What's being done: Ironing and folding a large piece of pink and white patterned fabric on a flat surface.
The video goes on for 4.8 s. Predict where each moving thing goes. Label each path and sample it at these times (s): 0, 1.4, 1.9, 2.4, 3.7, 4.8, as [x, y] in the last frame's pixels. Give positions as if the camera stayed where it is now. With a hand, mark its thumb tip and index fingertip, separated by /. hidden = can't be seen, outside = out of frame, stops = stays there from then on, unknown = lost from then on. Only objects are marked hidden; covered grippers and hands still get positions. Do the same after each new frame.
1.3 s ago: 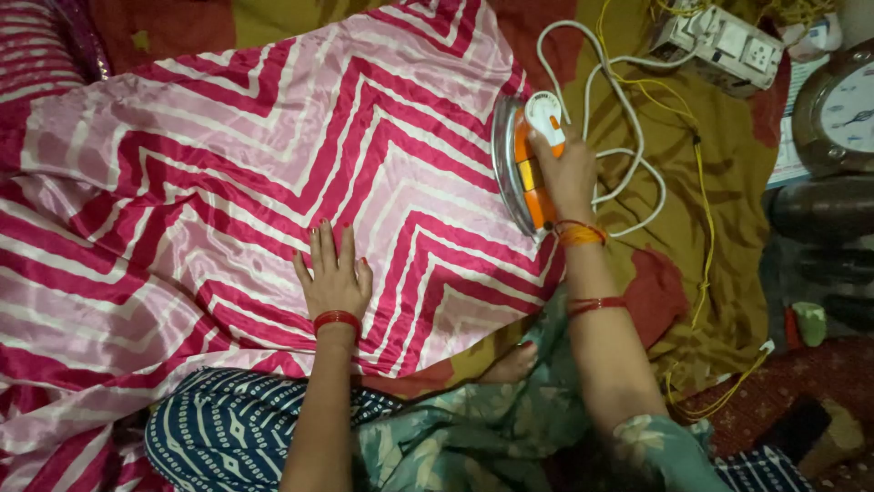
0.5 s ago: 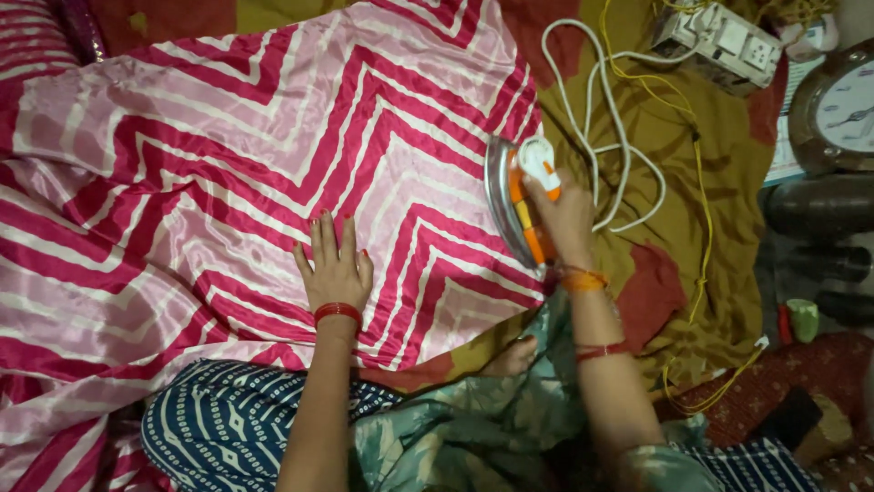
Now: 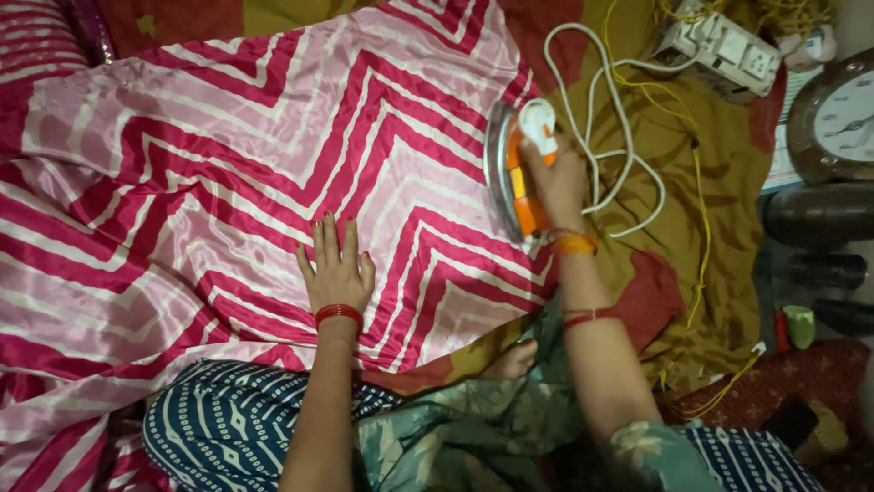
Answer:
orange and white electric iron: [519, 169] [434, 219] [426, 242] [395, 189] [371, 203] [402, 173]
left hand: [364, 255]/[347, 218] [363, 256]/[350, 221] [346, 256]/[324, 224] stops
right hand: [524, 144]/[540, 143] [427, 205]/[450, 188] [419, 239]/[439, 212] [380, 173]/[411, 162] [360, 196]/[385, 168] [401, 156]/[420, 148]

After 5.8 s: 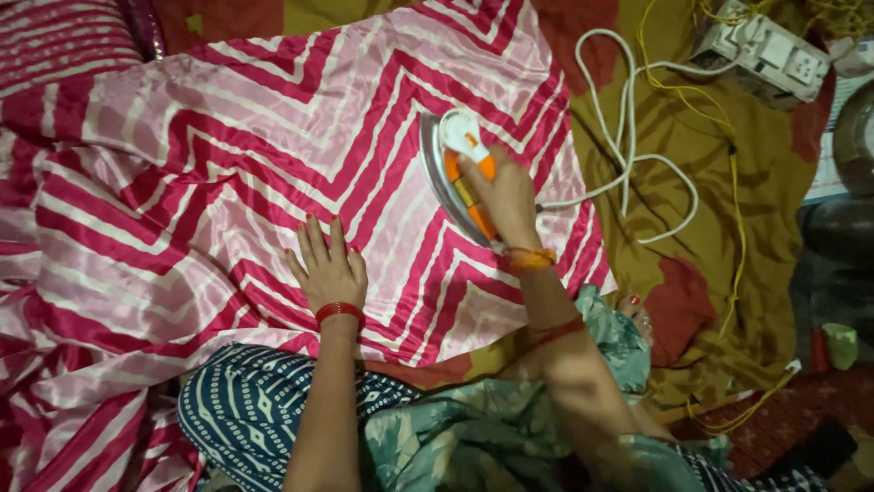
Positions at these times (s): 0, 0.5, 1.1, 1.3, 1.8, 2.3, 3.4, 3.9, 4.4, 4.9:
orange and white electric iron: [460, 175] [489, 235] [526, 186] [539, 155] [552, 243] [556, 177] [511, 207] [499, 178] [456, 250] [437, 172]
right hand: [462, 159]/[484, 151] [496, 224]/[507, 224] [541, 163]/[569, 152] [553, 131]/[566, 129] [563, 227]/[583, 229] [564, 151]/[583, 161] [513, 194]/[532, 188] [500, 157]/[524, 150] [453, 250]/[472, 224] [431, 161]/[461, 149]

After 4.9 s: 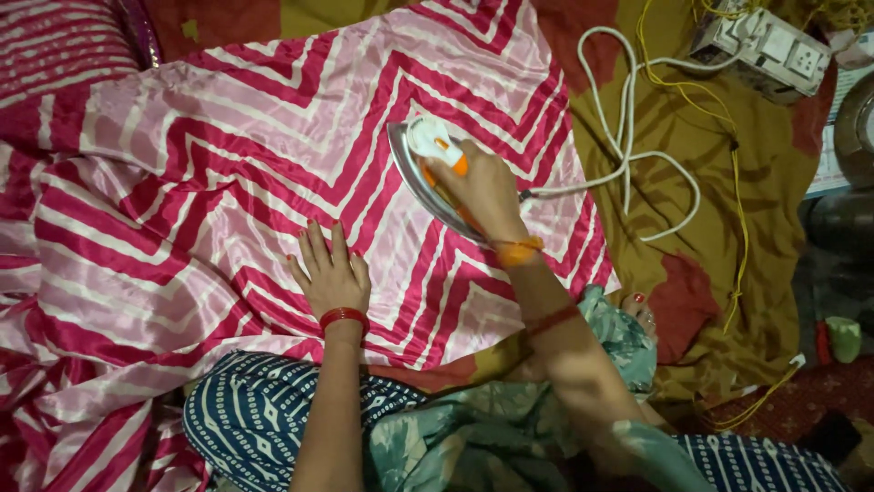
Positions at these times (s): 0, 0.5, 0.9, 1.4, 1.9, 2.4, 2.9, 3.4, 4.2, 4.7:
orange and white electric iron: [434, 174] [417, 246] [405, 240] [367, 188] [362, 214] [347, 226] [345, 197] [393, 245] [408, 223] [441, 220]
left hand: [354, 254]/[334, 224] [356, 256]/[336, 222] [314, 230]/[270, 188] [299, 206]/[266, 174] [295, 208]/[264, 172] [277, 200]/[282, 169] [312, 209]/[299, 176] [343, 220]/[316, 172] [351, 224]/[321, 174] [352, 224]/[321, 174]
right hand: [428, 162]/[458, 149] [407, 246]/[429, 210] [399, 244]/[424, 215] [360, 178]/[395, 171] [357, 208]/[384, 191] [346, 229]/[374, 207] [338, 186]/[374, 169] [394, 245]/[418, 240] [406, 214]/[436, 205] [444, 211]/[471, 198]

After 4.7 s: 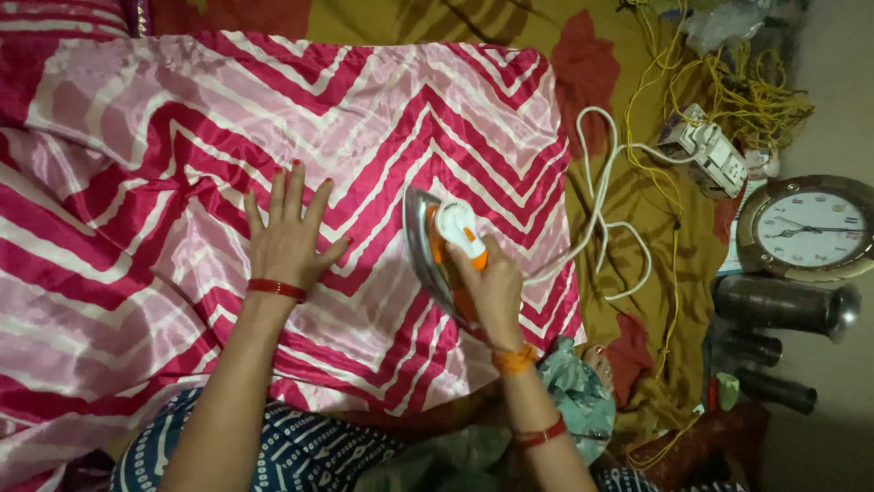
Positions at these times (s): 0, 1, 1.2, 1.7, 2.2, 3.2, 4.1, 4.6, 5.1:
orange and white electric iron: [447, 254] [464, 287] [469, 258] [494, 187] [515, 282] [527, 257] [500, 182] [442, 265] [431, 186]
right hand: [454, 247]/[479, 238] [474, 283]/[491, 284] [478, 250]/[496, 249] [507, 164]/[521, 166] [528, 273]/[541, 283] [540, 249]/[554, 245] [509, 157]/[524, 159] [448, 263]/[470, 262] [437, 172]/[464, 172]

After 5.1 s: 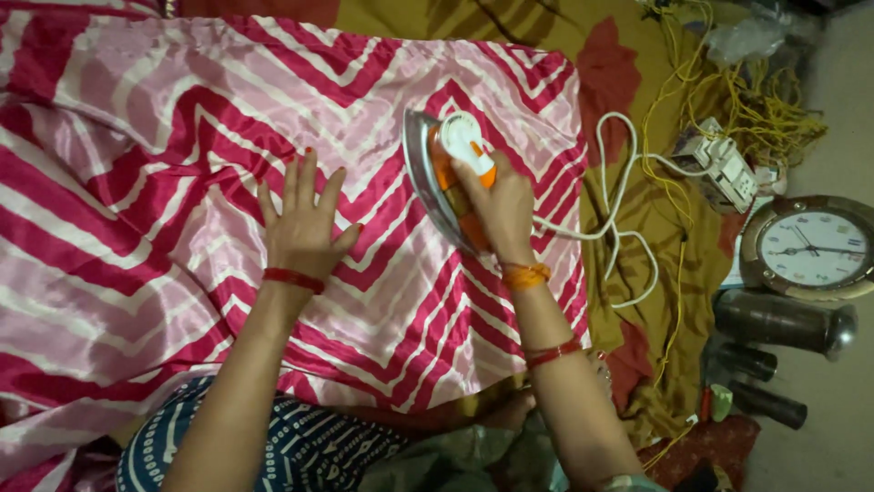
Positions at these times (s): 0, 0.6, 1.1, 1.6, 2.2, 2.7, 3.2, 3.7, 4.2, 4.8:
orange and white electric iron: [449, 176] [416, 250] [404, 229] [417, 144] [412, 165] [510, 148] [485, 157] [426, 154] [398, 221] [414, 245]
left hand: [357, 229]/[337, 169] [338, 221]/[328, 169] [337, 220]/[325, 168] [344, 223]/[327, 165] [344, 224]/[325, 164] [348, 223]/[322, 162] [344, 223]/[322, 160] [342, 221]/[321, 162] [326, 214]/[315, 162] [329, 221]/[313, 165]
right hand: [457, 162]/[483, 165] [423, 253]/[447, 229] [410, 232]/[439, 213] [417, 115]/[452, 130] [414, 156]/[449, 150] [526, 120]/[543, 129] [495, 141]/[510, 141] [431, 138]/[458, 140] [404, 222]/[435, 217] [423, 252]/[449, 233]

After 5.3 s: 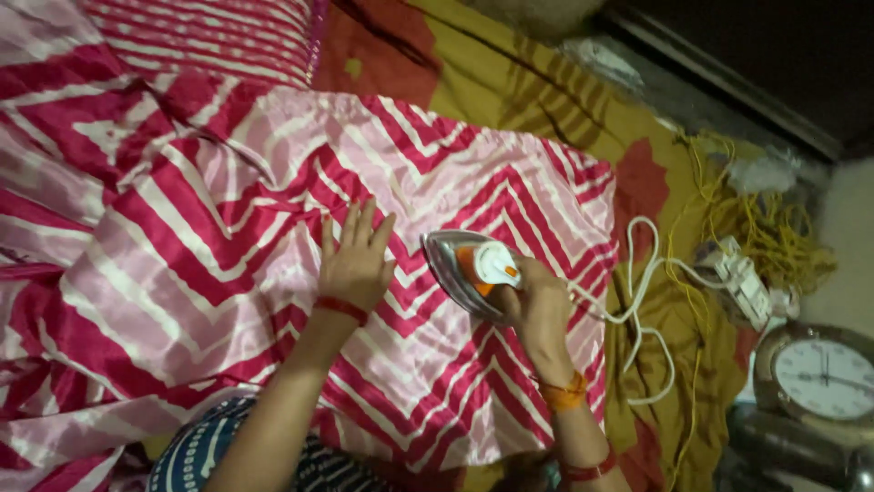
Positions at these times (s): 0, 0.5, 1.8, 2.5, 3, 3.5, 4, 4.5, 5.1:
orange and white electric iron: [474, 272] [531, 60] [453, 82] [453, 82] [453, 82] [453, 82] [453, 82] hidden hidden
pink and white zigzag fabric: [300, 273] [300, 273] [300, 273] [300, 270] [293, 270] [305, 262] [452, 288] [494, 296] [497, 310]
left hand: [390, 262]/[388, 214] [395, 261]/[392, 214] [402, 252]/[392, 203] [396, 255]/[367, 213] [365, 221]/[355, 219] [426, 211]/[415, 212] [588, 246]/[599, 223] [648, 273]/[662, 255] [465, 285]/[452, 270]
right hand: [505, 287]/[512, 256] [554, 78]/[576, 32] [519, 128]/[555, 106] [382, 410]/[410, 388] [403, 397]/[411, 391] [441, 383]/[446, 384] [596, 397]/[589, 392] [674, 398]/[667, 391] [537, 312]/[534, 287]

